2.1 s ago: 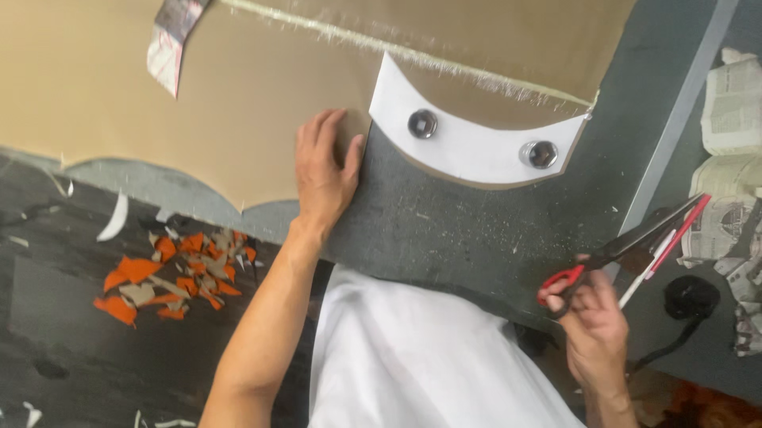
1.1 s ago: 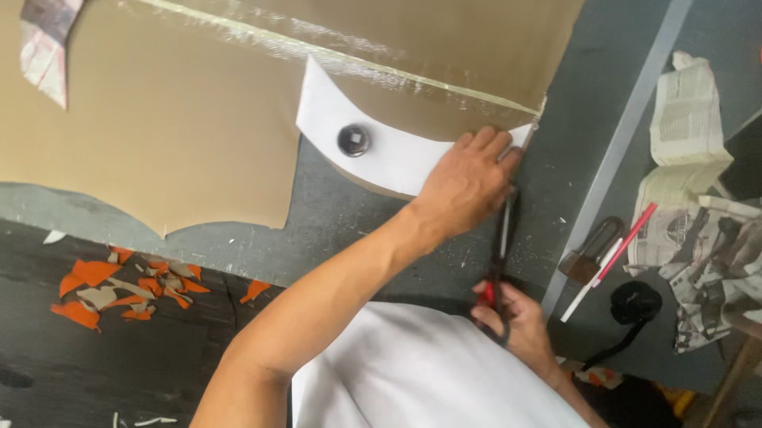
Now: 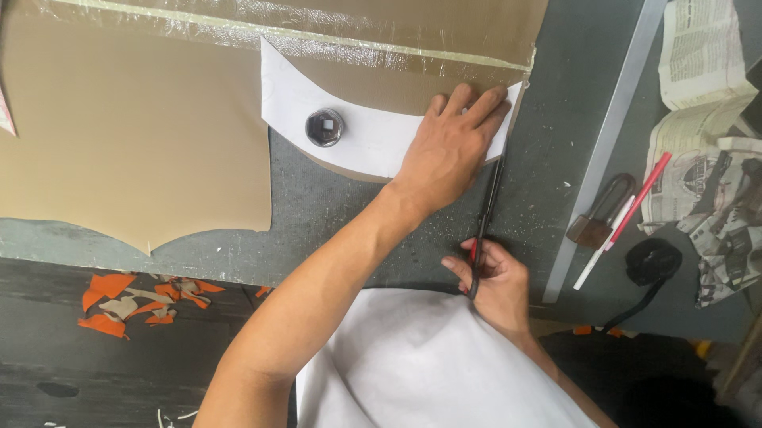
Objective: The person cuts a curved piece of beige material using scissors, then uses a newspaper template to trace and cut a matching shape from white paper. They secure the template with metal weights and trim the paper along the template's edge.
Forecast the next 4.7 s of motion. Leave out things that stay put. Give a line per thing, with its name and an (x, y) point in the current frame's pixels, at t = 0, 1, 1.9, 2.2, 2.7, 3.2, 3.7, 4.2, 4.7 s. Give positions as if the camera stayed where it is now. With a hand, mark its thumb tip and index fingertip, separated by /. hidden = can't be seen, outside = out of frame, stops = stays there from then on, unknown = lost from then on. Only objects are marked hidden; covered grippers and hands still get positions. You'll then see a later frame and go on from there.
scissors with red and black handles: (483, 224) (487, 208) (491, 192) (491, 181) (487, 192) (490, 185) (491, 185) (490, 184) (494, 177)
right hand: (446, 263)/(460, 249) (449, 247)/(461, 237) (451, 228)/(463, 222) (451, 217)/(463, 212) (448, 230)/(459, 223) (450, 222)/(462, 216) (451, 221)/(463, 216) (452, 222)/(461, 218) (458, 215)/(465, 209)

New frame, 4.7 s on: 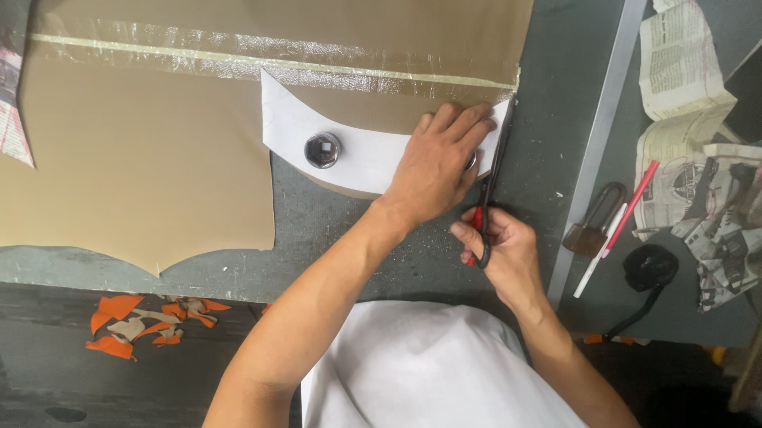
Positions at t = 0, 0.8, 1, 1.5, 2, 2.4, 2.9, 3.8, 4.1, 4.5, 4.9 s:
scissors with red and black handles: (488, 190) (487, 187) (487, 188) (490, 186) (507, 216) (574, 228) (605, 132) (599, 125) (587, 133) (579, 139) (574, 140)
left hand: (473, 161)/(492, 127) (474, 158)/(491, 124) (472, 158)/(490, 125) (477, 153)/(495, 116) (472, 175)/(493, 119) (459, 183)/(461, 127) (455, 173)/(482, 136) (454, 173)/(484, 130) (456, 172)/(485, 131) (453, 172)/(483, 128) (450, 170)/(481, 126)
right hand: (455, 228)/(461, 222) (450, 224)/(460, 220) (452, 223)/(462, 221) (456, 217)/(465, 215) (490, 257)/(485, 246) (583, 276)/(571, 252) (669, 164)/(628, 132) (664, 155)/(628, 129) (659, 161)/(623, 131) (643, 168)/(611, 133) (630, 178)/(598, 140)

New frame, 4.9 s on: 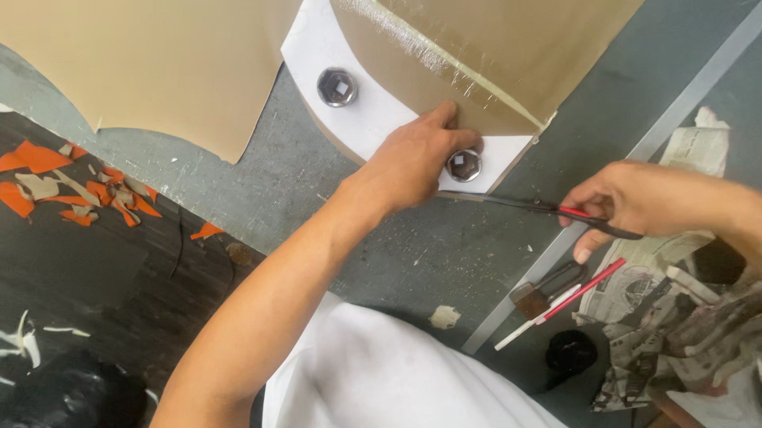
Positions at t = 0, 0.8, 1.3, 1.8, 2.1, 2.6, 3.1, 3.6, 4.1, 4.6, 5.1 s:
scissors with red and black handles: (543, 208) (532, 212) (519, 212) (499, 217) (496, 220) (486, 225) (474, 225) (464, 224) (457, 223) (450, 221) (460, 226)
left hand: (427, 171)/(475, 146) (438, 170)/(488, 149) (432, 168)/(484, 146) (431, 164)/(484, 151) (430, 163)/(483, 152) (414, 146)/(465, 128) (345, 180)/(369, 158) (342, 179)/(369, 157) (350, 178)/(369, 149) (349, 174)/(372, 142) (358, 147)/(336, 97)
right hand: (567, 264)/(561, 220) (560, 272)/(563, 242) (537, 270)/(542, 239) (514, 275)/(521, 246) (508, 277)/(519, 252) (492, 282)/(506, 257) (480, 284)/(496, 261) (472, 283)/(486, 261) (457, 281)/(471, 258) (449, 283)/(466, 261) (456, 285)/(469, 262)

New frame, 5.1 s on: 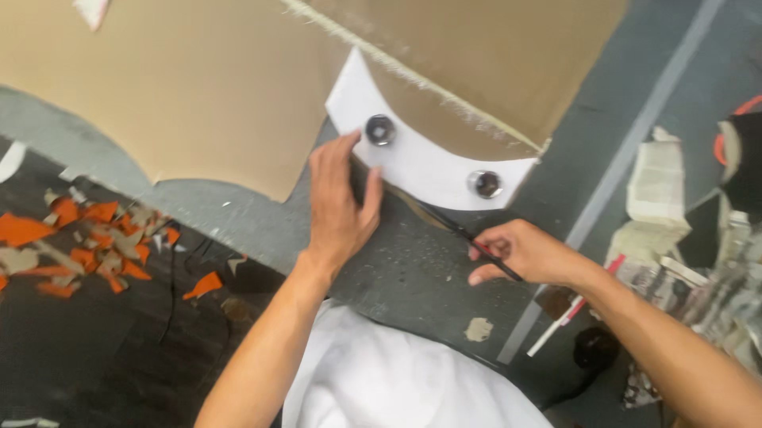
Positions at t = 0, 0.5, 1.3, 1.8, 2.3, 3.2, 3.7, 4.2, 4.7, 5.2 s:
scissors with red and black handles: (462, 233) (459, 236) (450, 235) (441, 233) (426, 230) (404, 224) (395, 217) (387, 214) (383, 210) (381, 209)
left hand: (376, 171)/(357, 132) (407, 124)/(391, 117) (417, 109)/(397, 125) (422, 111)/(380, 136) (425, 114)/(386, 138) (424, 116)/(385, 142) (425, 116)/(392, 141) (424, 116)/(393, 141) (427, 121)/(390, 147) (429, 121)/(395, 146)
right hand: (470, 284)/(475, 264) (468, 283)/(474, 265) (456, 281)/(462, 266) (444, 279)/(454, 265) (429, 278)/(438, 264) (400, 271)/(411, 257) (387, 267)/(400, 255) (375, 261)/(389, 249) (368, 254)/(382, 244) (364, 252)/(378, 241)

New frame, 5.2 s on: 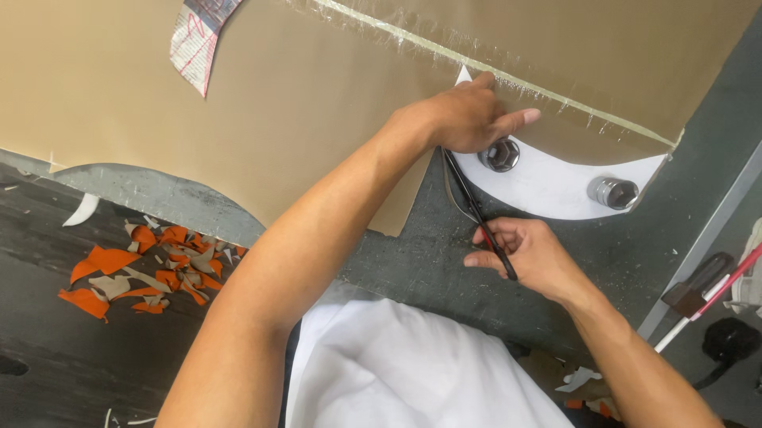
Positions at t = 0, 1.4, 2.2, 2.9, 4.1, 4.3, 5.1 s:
scissors with red and black handles: (477, 214) (428, 201) (432, 182) (442, 155) (474, 264) (558, 310) (737, 222)
left hand: (534, 116)/(484, 145) (505, 171)/(512, 125) (497, 178)/(508, 129) (496, 179)/(511, 125) (543, 174)/(525, 126) (553, 174)/(527, 129) (662, 200)/(644, 141)
right hand: (466, 261)/(476, 247) (396, 244)/(402, 248) (400, 228)/(403, 229) (410, 198)/(418, 188) (449, 284)/(462, 276) (537, 350)/(551, 335) (749, 271)/(734, 251)

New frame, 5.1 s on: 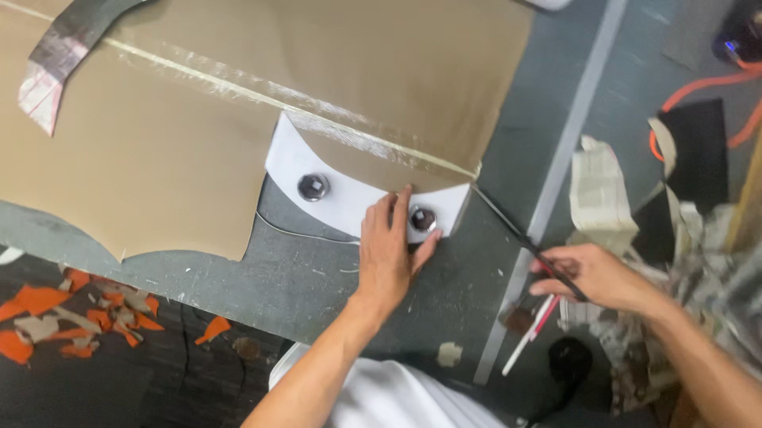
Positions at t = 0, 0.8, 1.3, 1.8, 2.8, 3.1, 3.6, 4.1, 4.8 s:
scissors with red and black handles: (530, 247) (547, 167) (546, 170) (549, 171) (507, 178) (503, 182) (502, 195) (499, 196) (489, 206)
left hand: (435, 233)/(407, 186) (425, 237)/(414, 190) (425, 235)/(416, 193) (426, 236)/(416, 195) (434, 233)/(414, 206) (437, 231)/(414, 207) (446, 230)/(426, 210) (444, 240)/(424, 212) (446, 235)/(420, 216)
right hand: (534, 289)/(533, 272) (603, 186)/(570, 173) (600, 189)/(570, 174) (604, 189)/(578, 176) (554, 207)/(541, 186) (549, 211)/(537, 192) (530, 231)/(524, 208) (518, 233)/(515, 212) (496, 242)/(500, 222)

